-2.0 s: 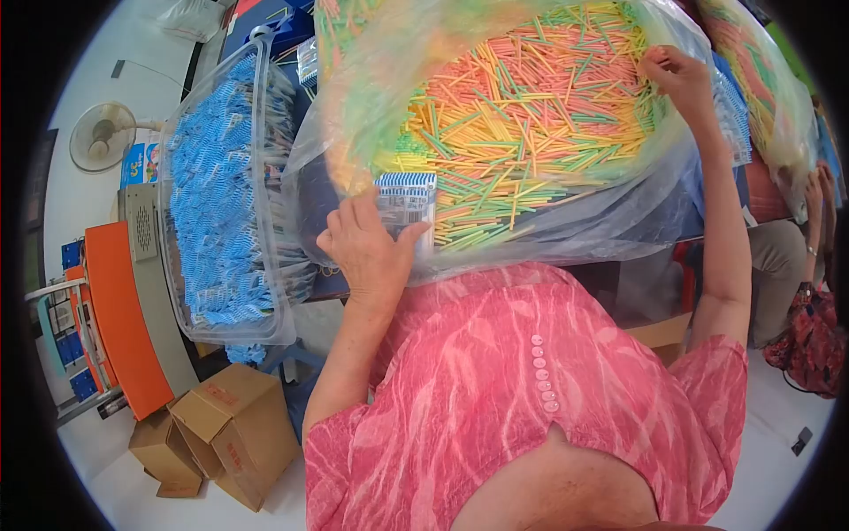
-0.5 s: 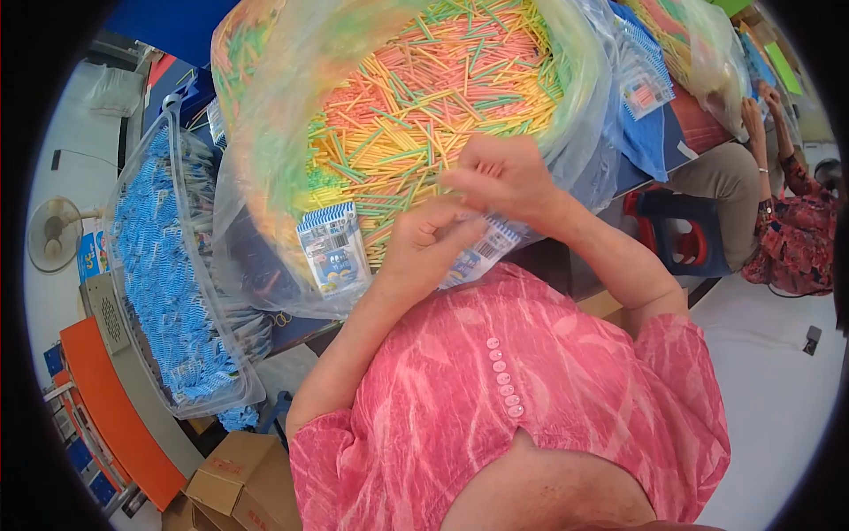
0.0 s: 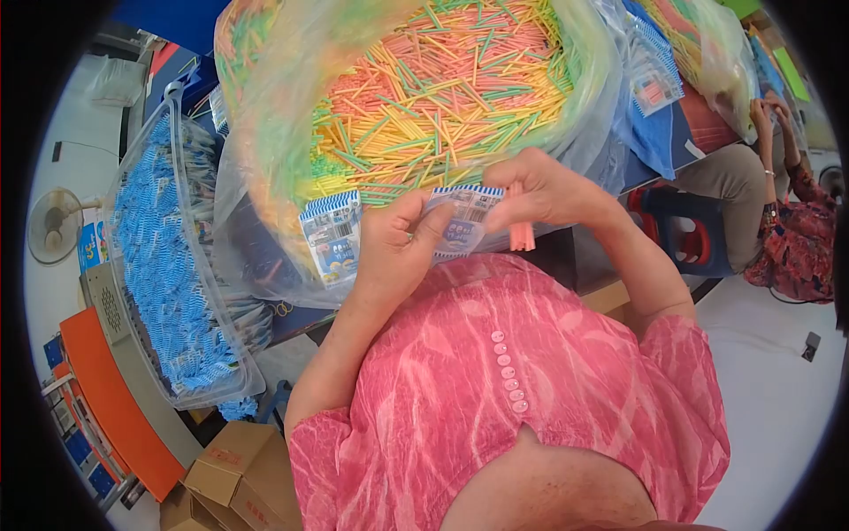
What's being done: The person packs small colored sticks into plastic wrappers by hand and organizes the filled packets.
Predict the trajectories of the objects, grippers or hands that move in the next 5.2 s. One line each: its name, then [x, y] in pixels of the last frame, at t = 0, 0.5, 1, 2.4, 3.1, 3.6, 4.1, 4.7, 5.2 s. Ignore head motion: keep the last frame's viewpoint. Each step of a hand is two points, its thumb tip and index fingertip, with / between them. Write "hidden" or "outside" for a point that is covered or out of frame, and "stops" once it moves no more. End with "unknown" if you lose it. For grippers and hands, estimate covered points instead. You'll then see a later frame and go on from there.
blue-striped plastic wrapper: [459, 220] [449, 185] [470, 208] [655, 93] stops
blue-striped plastic wrapper: [333, 239] [333, 239] [333, 239] [336, 232] [325, 242] [387, 223] [489, 236] [466, 253] [432, 215]
bunch of pink sticks: [520, 226] [509, 202] [497, 175] hidden hidden hidden hidden hidden hidden
bunch of mostly pink sticks: hidden hidden hidden hidden hidden [536, 34] [457, 147] [445, 186] [402, 163]
left hand: [449, 210]/[455, 209] [436, 200]/[437, 194] [463, 213]/[469, 205] [332, 246]/[293, 232] [295, 245]/[292, 253] [374, 226]/[380, 206] [480, 213]/[488, 200] [462, 229]/[467, 219] [427, 194]/[428, 181]
right hand: [488, 221]/[505, 218] [482, 171]/[499, 172] [443, 129]/[495, 152] [571, 54]/[570, 37] [534, 41]/[528, 35] [521, 39]/[533, 47] [459, 179]/[449, 160] [444, 181]/[411, 160] [443, 69]/[445, 64]

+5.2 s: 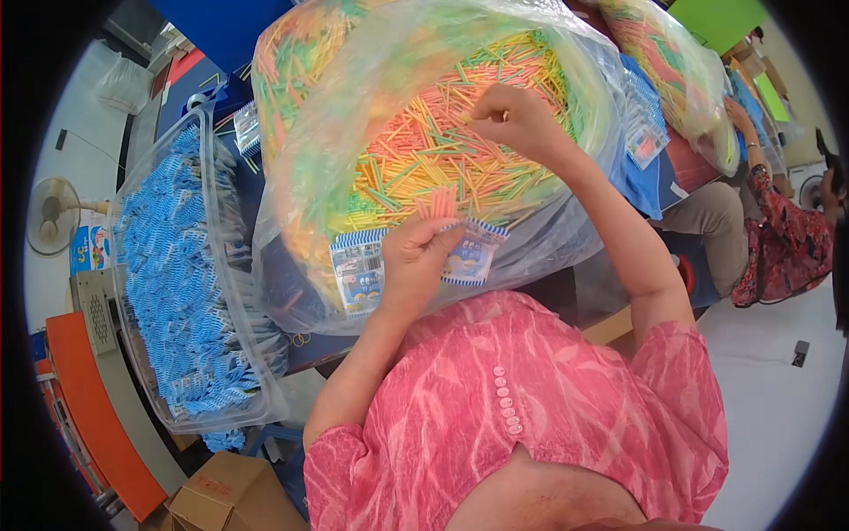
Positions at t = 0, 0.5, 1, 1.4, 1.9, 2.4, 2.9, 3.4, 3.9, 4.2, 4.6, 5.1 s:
blue-striped plastic wrapper: [471, 252] [469, 275] [490, 284] [499, 284] [511, 284] [505, 273] [486, 240] [464, 225] [464, 224] [479, 222] [475, 228] [495, 223]
bunch of mostly pink sticks: [439, 206] [441, 214] [467, 226] [485, 235] [496, 227] [508, 219] [542, 216] [532, 220] [539, 204] [544, 193] [506, 194] [502, 233]
left hand: [460, 234]/[461, 223] [456, 246]/[461, 237] [490, 265]/[495, 252] [492, 268]/[497, 258] [506, 273]/[510, 266] [496, 265]/[499, 258] [476, 233]/[483, 220] [435, 216]/[440, 196] [455, 219]/[455, 209] [470, 229]/[472, 217] [482, 237]/[487, 228] [490, 233]/[487, 227]
right hand: [475, 123]/[476, 118] [462, 227]/[451, 209] [453, 228]/[477, 220] [470, 204]/[495, 209] [470, 229]/[491, 221] [485, 209]/[499, 213] [524, 187]/[539, 194] [511, 200]/[530, 205] [505, 211]/[525, 213] [510, 161]/[532, 178] [479, 175]/[502, 184] [524, 219]/[528, 207]

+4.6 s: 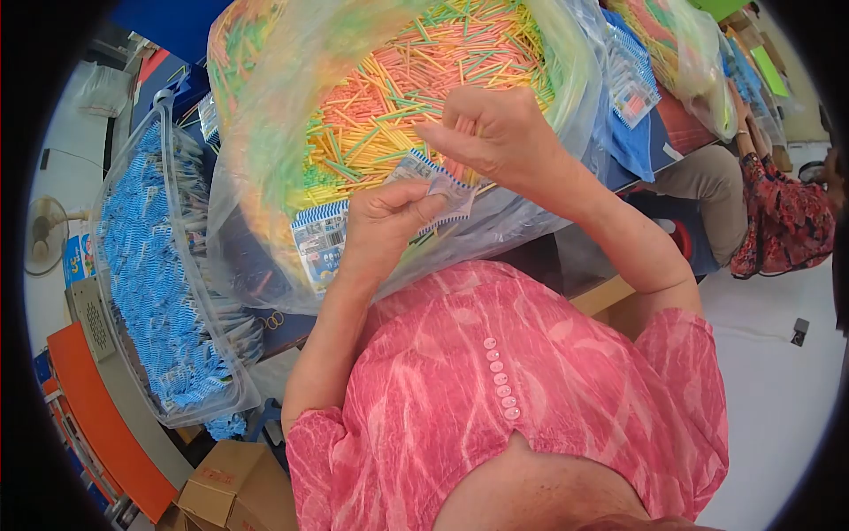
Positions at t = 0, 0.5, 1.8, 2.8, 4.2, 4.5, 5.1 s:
blue-striped plastic wrapper: [435, 192] [453, 188] [630, 100] stops
blue-striped plastic wrapper: [320, 246] [320, 246] [432, 195] [461, 174] [482, 211] [486, 230] [480, 222]
bunch of mostly pink sticks: [460, 153] [465, 197] hidden hidden hidden hidden hidden
bunch of pink sticks: hidden hidden hidden hidden [443, 126] [447, 157] [442, 177]
left hand: [442, 202]/[448, 193] [455, 197]/[452, 192] [412, 199]/[408, 197] [449, 160]/[438, 154] [466, 205]/[467, 203] [469, 212]/[475, 207] [458, 211]/[460, 207]
right hand: [426, 133]/[457, 142] [486, 180]/[490, 166] [486, 93]/[485, 82] [485, 98]/[480, 90] [436, 134]/[428, 164] [442, 175]/[417, 175] [473, 87]/[478, 87]

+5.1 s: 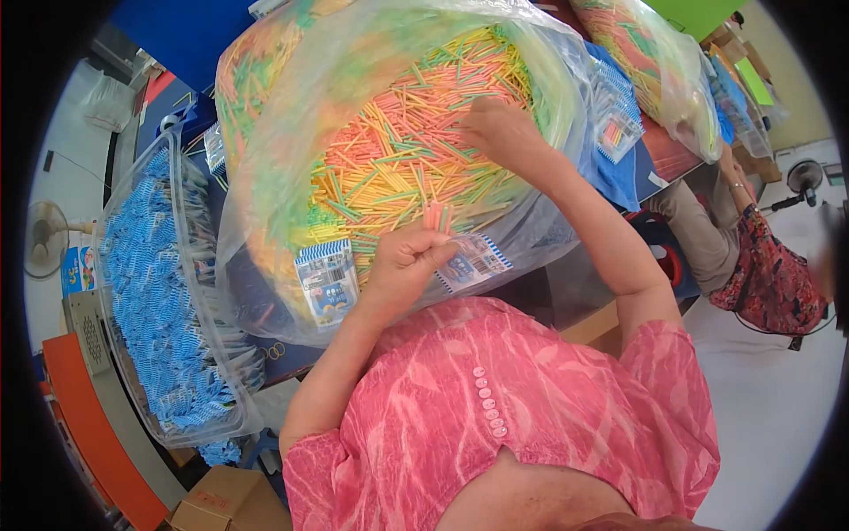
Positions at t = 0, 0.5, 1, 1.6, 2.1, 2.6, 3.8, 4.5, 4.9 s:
blue-striped plastic wrapper: [472, 262] [454, 226] [457, 238] [458, 245] [482, 276] [440, 219] [452, 232] [554, 174] [612, 118]
bunch of pink sticks: [436, 219] [405, 196] [408, 203] [414, 213] [445, 226] hidden [478, 208] [563, 177] hidden
left hand: [452, 251]/[454, 247] [431, 225]/[432, 222] [429, 233]/[429, 229] [431, 242]/[434, 242] [459, 261]/[463, 252] [422, 236]/[423, 226] [439, 240]/[442, 230] [458, 231]/[461, 215] [451, 226]/[454, 215]
right hand: [466, 131]/[470, 130] [445, 178]/[446, 184] [431, 211]/[427, 204] [444, 231]/[455, 237] [433, 238]/[435, 212] [462, 227]/[487, 232] [434, 168]/[473, 182] [583, 164]/[580, 152] [604, 100]/[610, 89]

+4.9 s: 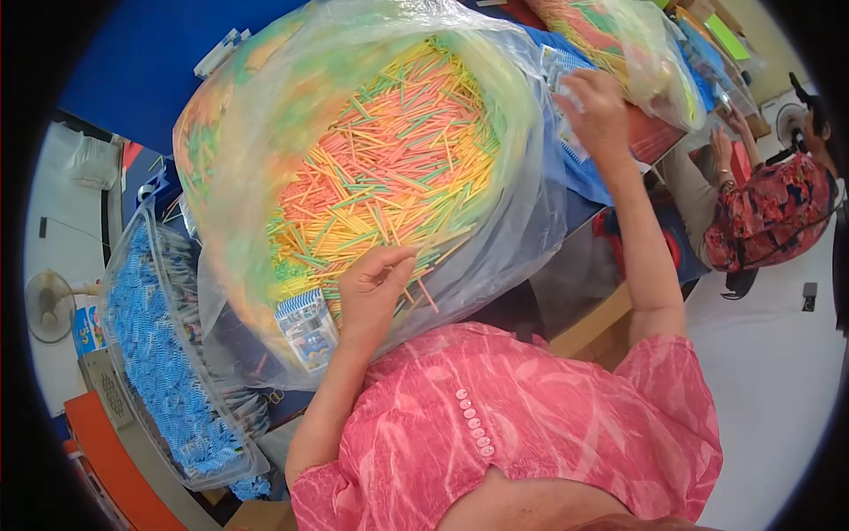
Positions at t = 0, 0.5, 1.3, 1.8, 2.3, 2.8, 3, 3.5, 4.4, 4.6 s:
blue-striped plastic wrapper: [570, 113] [581, 132] stops
bunch of multicolored sticks: hidden hidden [385, 201] [351, 246] [366, 233] [377, 255] [380, 263] [364, 257] [389, 283] [395, 289]
left hand: [409, 263]/[411, 251] [376, 284]/[377, 276] [413, 224]/[409, 218] [371, 231]/[384, 248] [372, 214]/[394, 220] [348, 222]/[383, 221] [347, 220]/[380, 219] [348, 222]/[369, 209] [430, 298]/[412, 260] [381, 327]/[340, 298]
right hand: [556, 96]/[560, 82] [416, 127]/[414, 125] [381, 216]/[383, 199] [427, 182]/[425, 172] [391, 238]/[398, 229] [382, 258]/[380, 248] [389, 251]/[376, 236] [381, 246]/[368, 187] [366, 308]/[375, 285] [373, 269]/[396, 271]

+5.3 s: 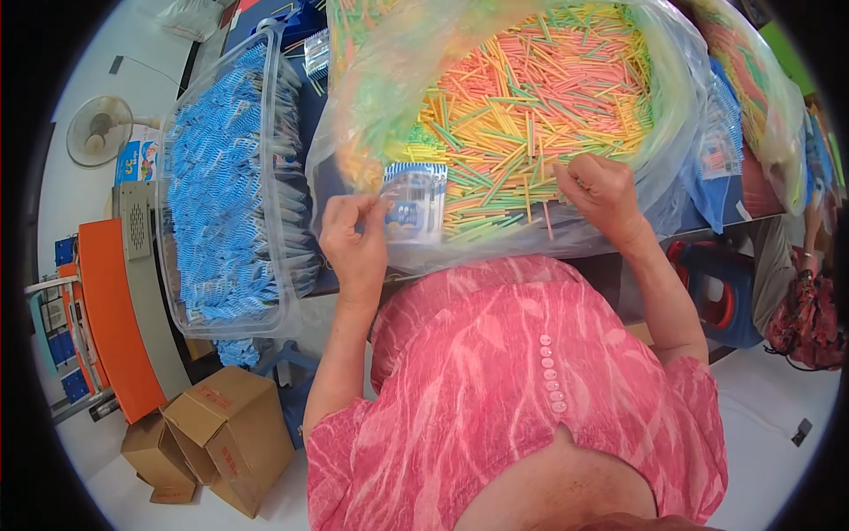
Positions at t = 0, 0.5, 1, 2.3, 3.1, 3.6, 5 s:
blue-striped plastic wrapper: [411, 206] [409, 207] [412, 204] [516, 183] [549, 194] [726, 166] hidden
bunch of multicolored sticks: [573, 185] [573, 182] hidden [589, 190] [565, 188] [730, 172] hidden
left hand: [383, 204]/[372, 202] [406, 204]/[386, 197] [377, 199]/[373, 185] [510, 177]/[513, 169] [548, 193]/[555, 193] [587, 233]/[597, 213] [706, 166]/[715, 103]
right hand: [561, 167]/[583, 181] [558, 165]/[582, 178] [559, 172]/[580, 183] [573, 157]/[595, 169] [558, 159]/[569, 155] [746, 166]/[747, 156] [742, 116]/[736, 113]

